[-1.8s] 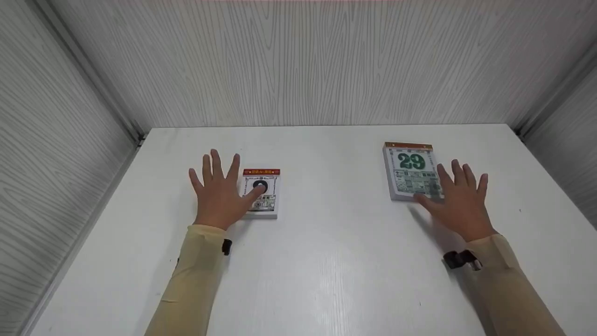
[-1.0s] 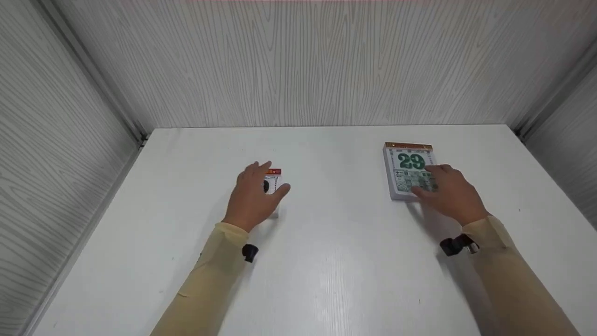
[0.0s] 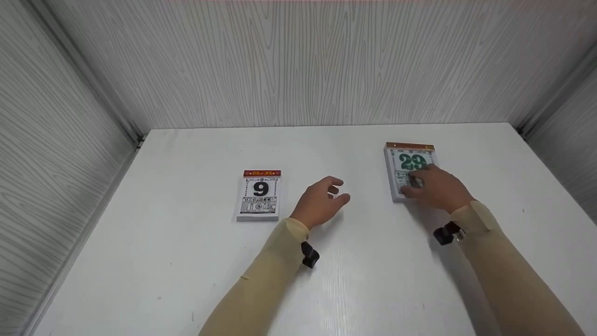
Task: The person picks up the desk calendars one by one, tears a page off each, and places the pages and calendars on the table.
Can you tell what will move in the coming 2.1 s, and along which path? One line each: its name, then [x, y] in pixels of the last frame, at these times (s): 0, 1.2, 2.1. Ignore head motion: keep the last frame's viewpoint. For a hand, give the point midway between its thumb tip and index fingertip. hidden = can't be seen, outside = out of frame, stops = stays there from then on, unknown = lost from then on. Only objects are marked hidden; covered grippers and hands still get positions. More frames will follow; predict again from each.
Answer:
large tear-off calendar with green print: [413, 172] [373, 201] [360, 206]
left hand: [342, 185] [339, 202] [347, 219]
right hand: [401, 179] [362, 211] [359, 205]

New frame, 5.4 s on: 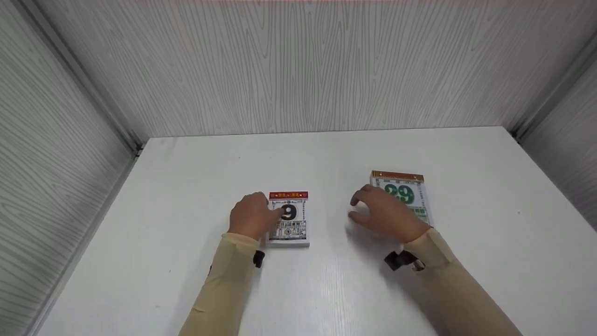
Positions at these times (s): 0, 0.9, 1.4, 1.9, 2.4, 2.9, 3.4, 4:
small tear-off calendar with red header: [288, 218] [313, 221] [324, 223] [322, 214] [323, 194] [327, 190] stops
left hand: [272, 206] [294, 212] [303, 219] [301, 200] [300, 177] [304, 171] stops
right hand: [347, 207] [333, 218] [338, 218] [339, 207] [338, 181] stops

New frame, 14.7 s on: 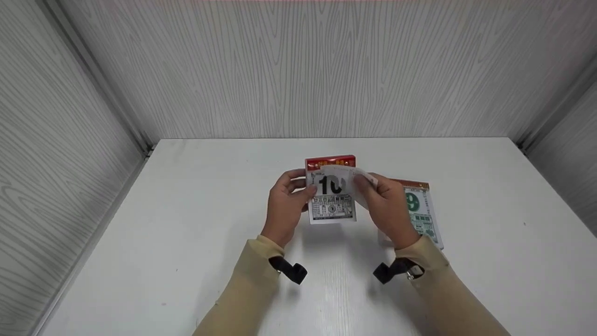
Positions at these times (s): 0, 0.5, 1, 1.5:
right hand: [349, 175] [351, 171] [336, 185] [348, 172]

